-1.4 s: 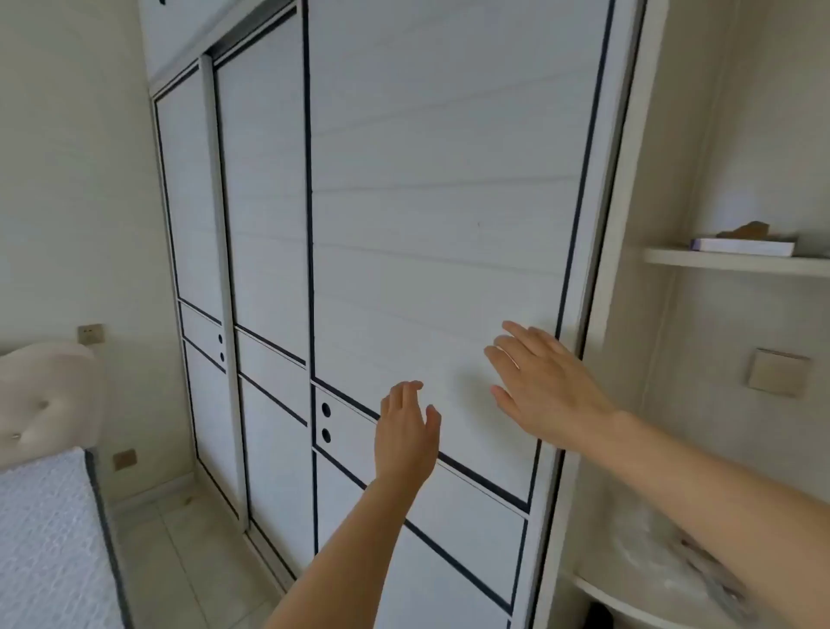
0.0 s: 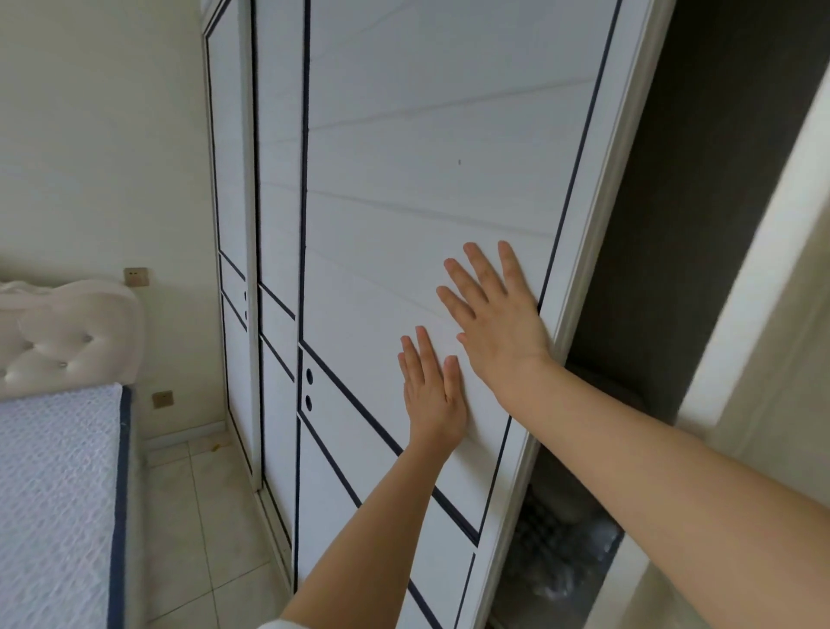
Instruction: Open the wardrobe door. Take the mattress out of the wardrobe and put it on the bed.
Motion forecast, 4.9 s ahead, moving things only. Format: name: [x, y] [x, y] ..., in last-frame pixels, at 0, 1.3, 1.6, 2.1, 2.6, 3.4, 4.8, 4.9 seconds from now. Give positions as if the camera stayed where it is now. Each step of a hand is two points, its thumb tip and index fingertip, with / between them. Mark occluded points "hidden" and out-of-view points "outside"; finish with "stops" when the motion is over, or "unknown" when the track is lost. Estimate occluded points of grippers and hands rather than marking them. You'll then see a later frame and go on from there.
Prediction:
white sliding wardrobe door with black trim: [421, 292] [307, 238] [294, 235] [284, 232] [288, 249] stops
pink mattress pad with blue quilted patch: hidden [472, 409] [472, 409] [472, 409] [472, 409] [472, 409] [481, 392] [483, 380]
left hand: [447, 354]/[418, 326] [317, 277]/[308, 265] [305, 275]/[296, 262] [299, 271]/[290, 258] [290, 267]/[294, 264] [388, 360]/[393, 353] [428, 360]/[392, 340] [428, 347]/[391, 328]
right hand: [449, 329]/[433, 272] [314, 263]/[302, 227] [303, 258]/[289, 224] [294, 252]/[285, 220] [276, 252]/[273, 237] [442, 337]/[450, 330] [501, 327]/[535, 342] [511, 319]/[546, 336]

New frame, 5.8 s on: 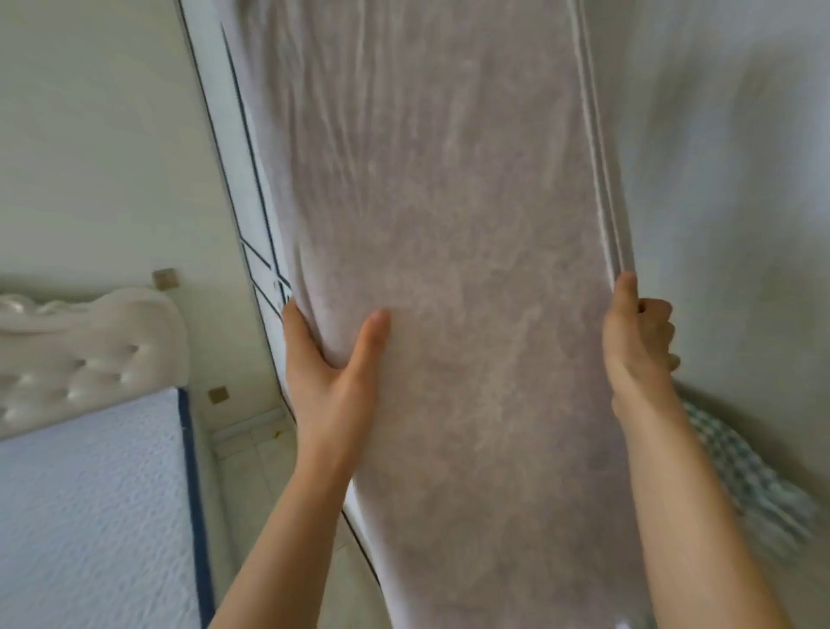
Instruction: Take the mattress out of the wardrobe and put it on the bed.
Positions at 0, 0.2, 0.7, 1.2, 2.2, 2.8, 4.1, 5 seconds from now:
pink mattress pad with blue quilted patch: [473, 324] [369, 316] [109, 378] [57, 413] [127, 378] [109, 379] [57, 443] [56, 494]
left hand: [379, 311]/[338, 295] [227, 332]/[177, 323] outside outside [2, 382]/outside [6, 380]/[14, 404] [13, 401]/outside [53, 485]/[41, 489]
right hand: [642, 274]/[637, 304] [535, 270]/[545, 296] [254, 304]/[287, 321] [109, 384]/[149, 376] [158, 312]/[160, 310] [147, 310]/[153, 314] [104, 401]/[129, 408] [40, 453]/[38, 454]

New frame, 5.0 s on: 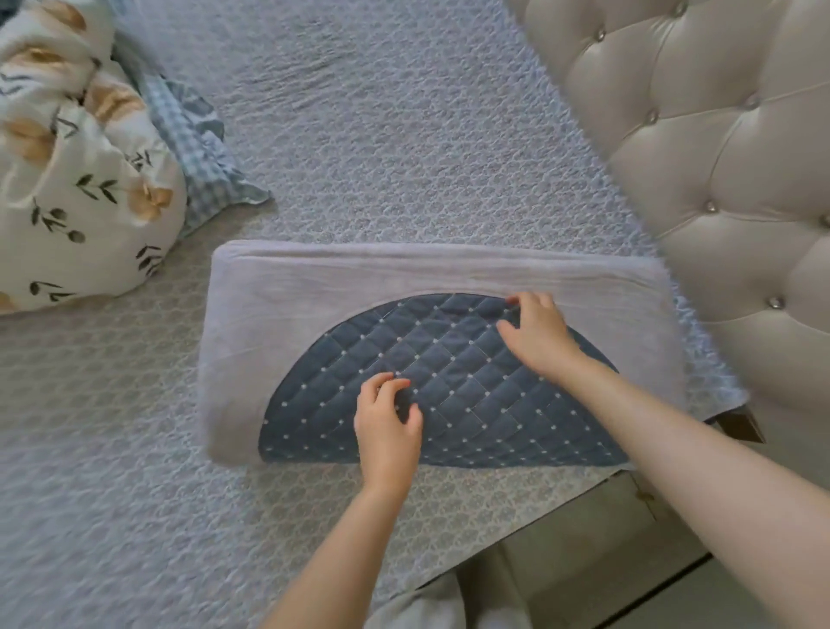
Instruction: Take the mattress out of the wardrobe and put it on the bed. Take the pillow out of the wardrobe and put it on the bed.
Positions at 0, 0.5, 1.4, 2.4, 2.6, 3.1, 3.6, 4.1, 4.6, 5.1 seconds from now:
pink mattress pad with blue quilted patch: [441, 357] [444, 356] [521, 280] [549, 226] [550, 226] [560, 220] [560, 220] hidden hidden hidden
left hand: [413, 403]/[408, 382] [441, 408]/[385, 450] [518, 310]/[451, 293] [601, 308]/[514, 277] [605, 325]/[518, 287] [532, 373]/[502, 353] outside outside unknown
right hand: [502, 319]/[510, 299] [481, 289]/[490, 243] [634, 263]/[650, 233] [653, 272]/[671, 241] [649, 279]/[668, 243] [615, 344]/[611, 302] outside outside unknown

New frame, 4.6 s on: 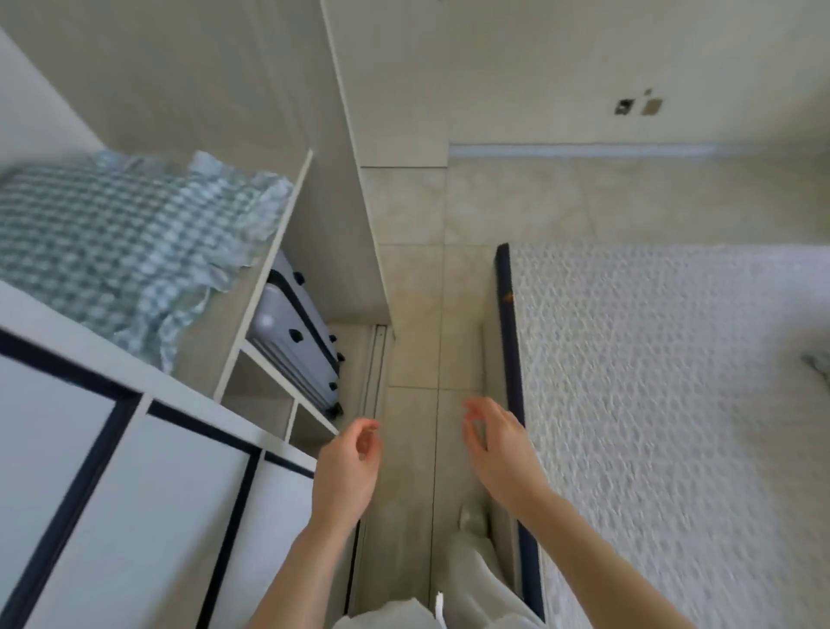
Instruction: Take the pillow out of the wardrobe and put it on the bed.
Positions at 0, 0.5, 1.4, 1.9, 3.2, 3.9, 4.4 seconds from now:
floral pillow with checked back and ruffle: [123, 246] [123, 246] [123, 246] [79, 240] [30, 100] [131, 168] [173, 206]
left hand: [377, 437]/[382, 424] [315, 316]/[312, 309] [174, 291]/[124, 260] [151, 302]/[111, 276] outside [99, 235]/[48, 256] [104, 255]/[42, 295]
right hand: [467, 420]/[463, 401] [389, 278]/[381, 271] [189, 219]/[153, 206] [197, 237]/[160, 227] [41, 86]/outside [30, 115]/[62, 137] [141, 155]/[122, 150]

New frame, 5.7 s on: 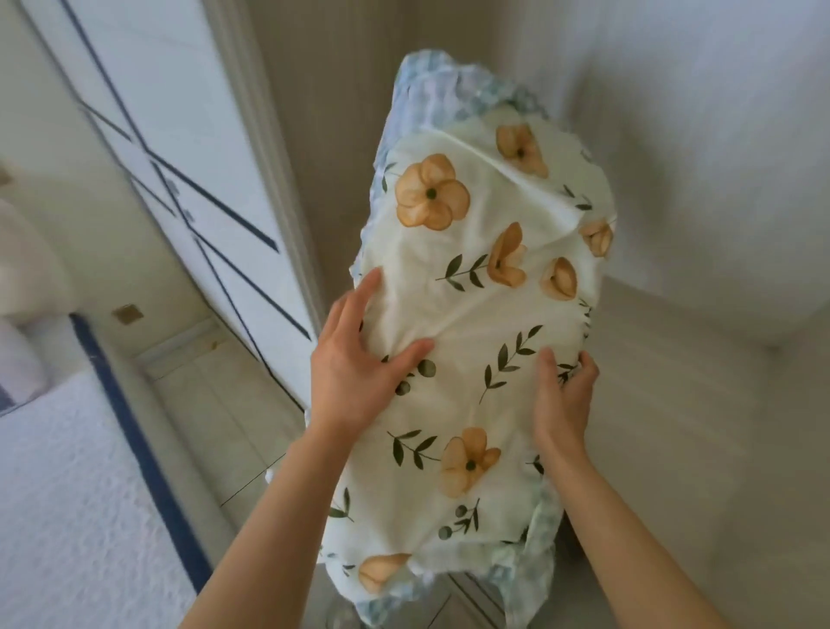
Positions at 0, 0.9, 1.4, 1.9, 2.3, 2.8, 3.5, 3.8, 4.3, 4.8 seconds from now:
floral pillow with checked back and ruffle: [467, 337] outside outside [1, 400] outside outside outside outside outside outside
left hand: [433, 339]/[377, 267] outside outside outside outside outside outside outside outside outside
right hand: [546, 350]/[576, 346] [27, 412]/[93, 356] outside/[35, 389] [43, 344]/[63, 332] [20, 293]/[63, 293] outside/[7, 320] outside outside outside outside

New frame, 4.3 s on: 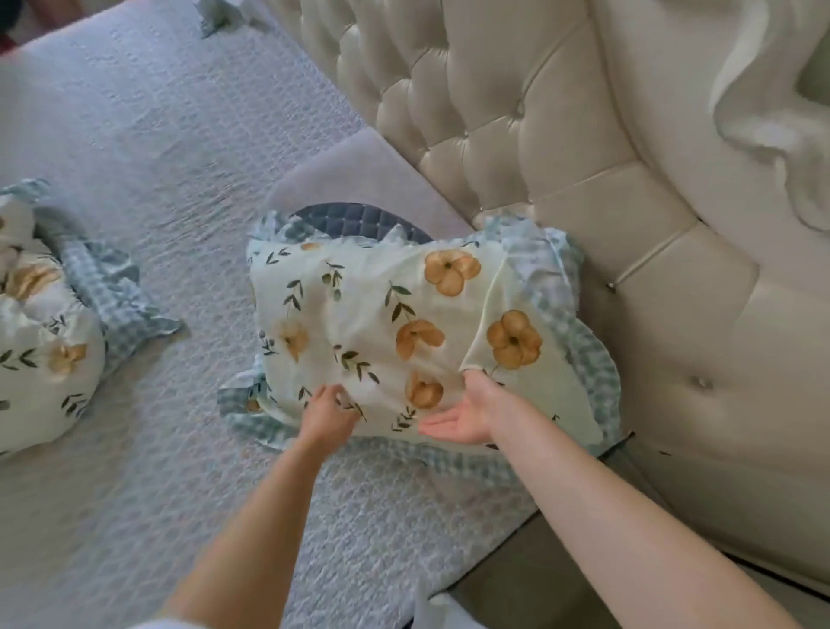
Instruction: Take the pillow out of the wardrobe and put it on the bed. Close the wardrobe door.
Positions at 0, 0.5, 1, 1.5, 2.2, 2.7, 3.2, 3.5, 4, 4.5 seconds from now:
floral pillow with checked back and ruffle: [415, 337] [416, 353] [403, 333] [398, 288] [415, 288] [412, 286] [430, 291] [430, 291] hidden hidden
left hand: [355, 413]/[342, 390] [381, 390]/[371, 414] [357, 355]/[315, 373] [412, 323]/[333, 316] [427, 365]/[379, 332] [415, 378]/[364, 349] [258, 531]/[265, 509] outside outside unknown
right hand: [449, 368]/[423, 404] [429, 266]/[441, 248] [424, 254]/[458, 235] [466, 265]/[485, 222] [507, 324]/[545, 275] [517, 328]/[545, 283] [353, 464]/[352, 416] outside outside unknown

